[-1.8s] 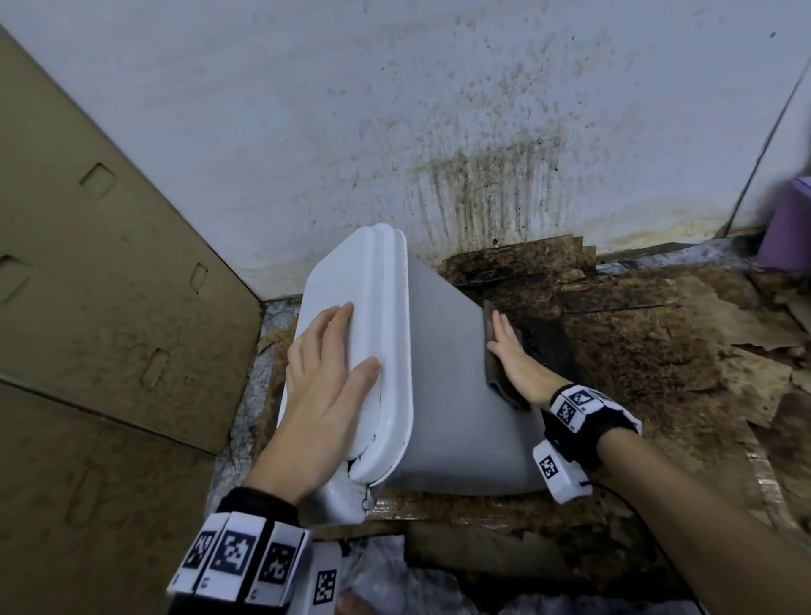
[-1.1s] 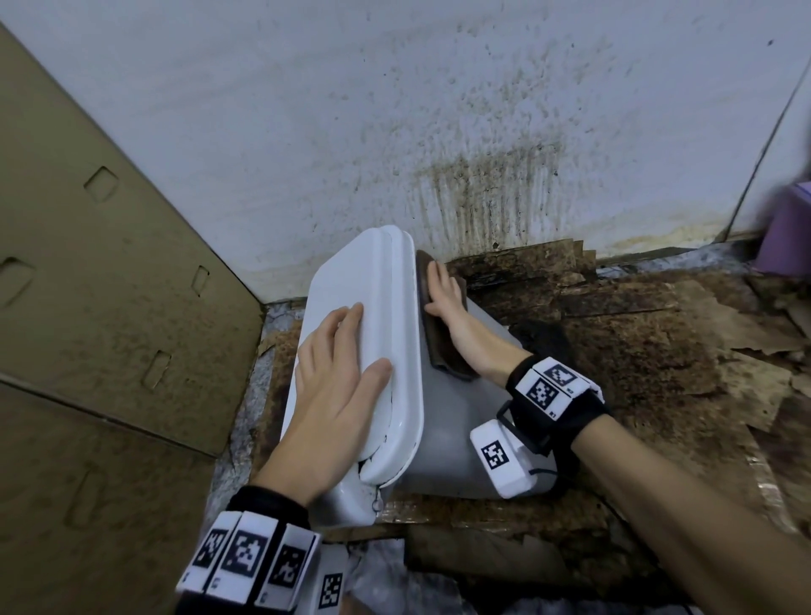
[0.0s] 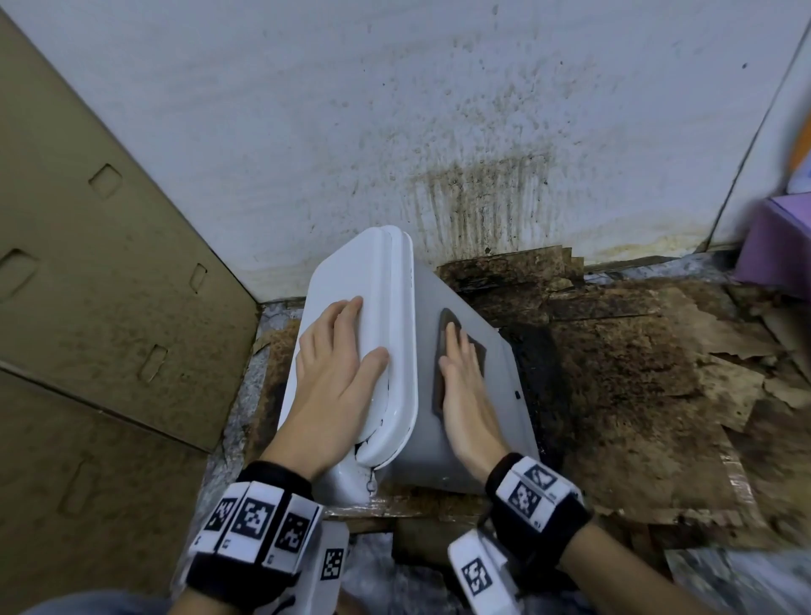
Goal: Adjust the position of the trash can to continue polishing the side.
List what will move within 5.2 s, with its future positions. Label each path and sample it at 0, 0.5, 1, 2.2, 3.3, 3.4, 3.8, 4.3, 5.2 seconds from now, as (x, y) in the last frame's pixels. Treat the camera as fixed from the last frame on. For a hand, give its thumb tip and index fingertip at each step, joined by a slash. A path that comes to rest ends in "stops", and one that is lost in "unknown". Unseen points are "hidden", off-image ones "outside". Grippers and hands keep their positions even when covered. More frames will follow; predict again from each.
gray trash can with white lid: (405, 368) (418, 374) (413, 380) (467, 363) (488, 365) (490, 367) (488, 364) (490, 373) (483, 382)
dark brown sandpaper sheet: (446, 353) (472, 391) (505, 421) (535, 328) (575, 355) (572, 350) (578, 331) (569, 384) (598, 256)
left hand: (378, 346)/(364, 296) (387, 349)/(370, 298) (383, 351)/(364, 299) (425, 317)/(420, 280) (461, 335)/(414, 305) (459, 335)/(411, 308) (457, 337)/(410, 316) (456, 321)/(431, 286) (420, 382)/(391, 386)
right hand: (447, 353)/(452, 316) (466, 423)/(472, 373) (506, 422)/(509, 392) (552, 310)/(531, 275) (572, 333)/(564, 288) (563, 309)/(563, 276) (535, 325)/(547, 282) (526, 373)/(596, 340) (566, 243)/(583, 216)

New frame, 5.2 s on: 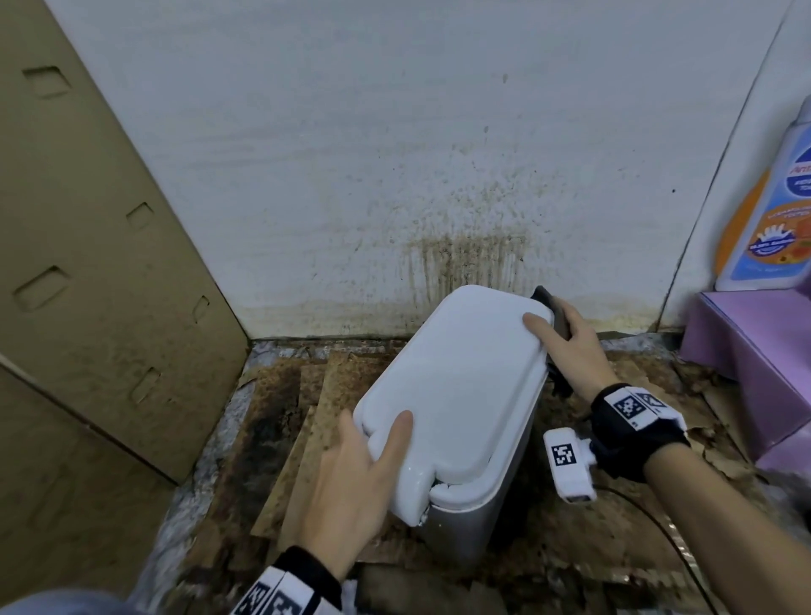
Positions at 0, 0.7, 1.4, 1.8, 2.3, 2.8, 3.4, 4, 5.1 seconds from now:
gray trash can with white lid: (456, 418) (475, 410) (459, 415) (465, 405) (465, 407) (432, 416) (394, 403) (393, 395) (371, 394)
dark brown sandpaper sheet: (554, 323) (612, 396) (579, 336) (604, 376) (591, 379) (497, 345) (443, 308) (480, 382) (456, 368)
left hand: (405, 409)/(379, 413) (378, 345)/(363, 332) (379, 385)/(329, 390) (380, 361)/(345, 345) (368, 355)/(313, 335) (477, 316)/(455, 281) (412, 316)/(398, 278) (401, 314)/(391, 275) (370, 313)/(363, 275)
right hand: (528, 311)/(544, 291) (578, 365)/(640, 360) (578, 340)/(584, 327) (575, 363)/(602, 346) (577, 364)/(595, 347) (498, 359)/(502, 321) (446, 331)/(450, 297) (489, 399)/(488, 372) (472, 370)/(466, 350)

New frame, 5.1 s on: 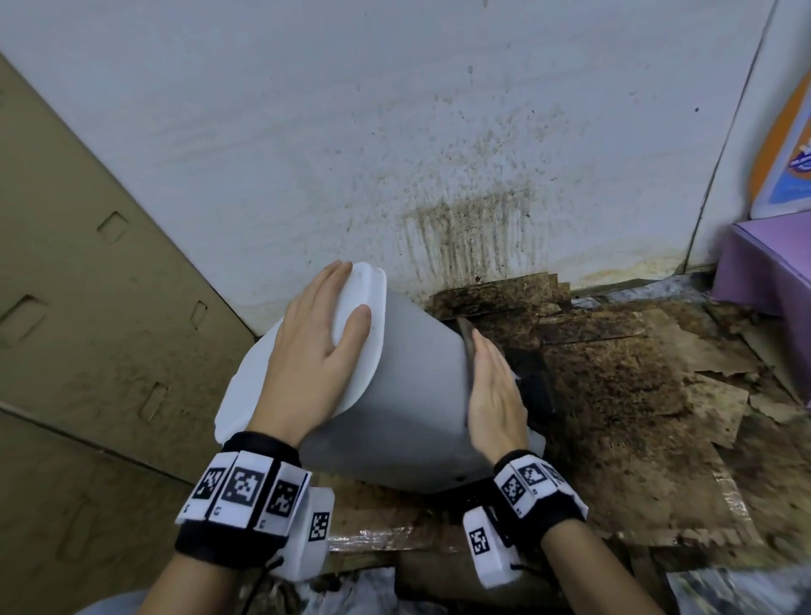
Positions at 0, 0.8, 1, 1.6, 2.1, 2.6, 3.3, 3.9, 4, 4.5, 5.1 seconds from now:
gray trash can with white lid: (374, 396) (377, 396) (383, 398) (378, 401) (372, 401) (373, 404) (405, 396) (448, 395) (453, 397) (480, 401) (470, 387)
dark brown sandpaper sheet: (468, 349) (398, 301) (440, 322) (410, 306) (469, 372) (484, 365) (454, 278) (560, 294) (569, 296) (618, 318) (601, 354)
left hand: (359, 306)/(347, 262) (364, 306)/(352, 263) (369, 307)/(358, 261) (364, 307)/(353, 262) (344, 310)/(337, 262) (352, 308)/(346, 261) (387, 301)/(403, 268) (374, 357)/(305, 340) (387, 362)/(311, 338) (408, 355)/(332, 316) (408, 326)/(331, 318)
right hand: (485, 350)/(476, 326) (418, 309)/(406, 277) (460, 334)/(450, 307) (420, 319)/(417, 282) (472, 398)/(479, 359) (494, 384)/(489, 361) (469, 279)/(460, 252) (518, 300)/(543, 251) (527, 304)/(550, 251) (563, 323)/(605, 283) (561, 342)/(621, 318)

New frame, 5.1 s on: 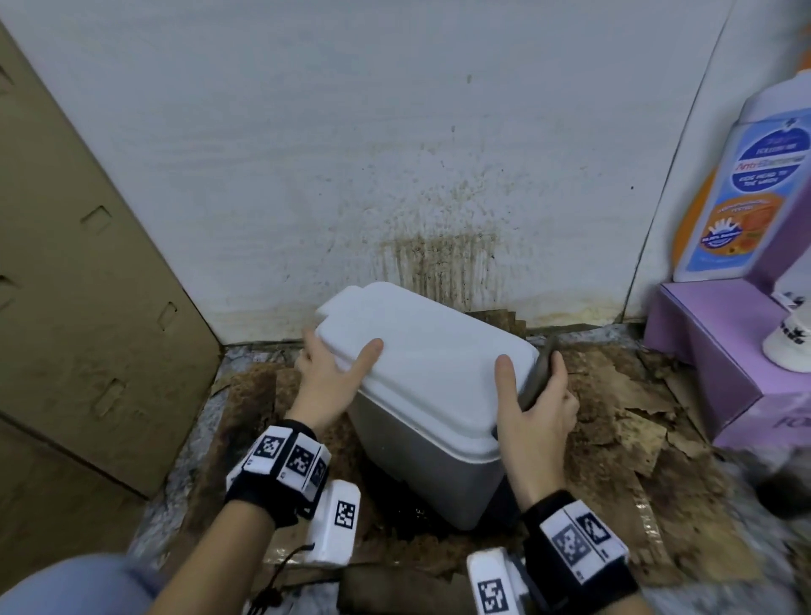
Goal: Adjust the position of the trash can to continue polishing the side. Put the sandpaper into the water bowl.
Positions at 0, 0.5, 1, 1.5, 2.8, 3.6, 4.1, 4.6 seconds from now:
gray trash can with white lid: (428, 396) (432, 391) (439, 383) (439, 383) (441, 426) stops
dark brown sandpaper sheet: (539, 374) (517, 336) (528, 353) (520, 374) (449, 378) (465, 385) (656, 303) outside
left hand: (380, 338)/(309, 326) (429, 384)/(377, 374) (410, 365)/(384, 325) (397, 353)/(377, 318) (414, 364)/(391, 366) (412, 355)/(403, 358) (571, 267)/(561, 274) outside
right hand: (507, 360)/(557, 347) (494, 339)/(497, 309) (493, 353)/(519, 325) (515, 377)/(530, 355) (508, 375)/(507, 375) (509, 380)/(531, 424) (736, 275)/(766, 328) outside

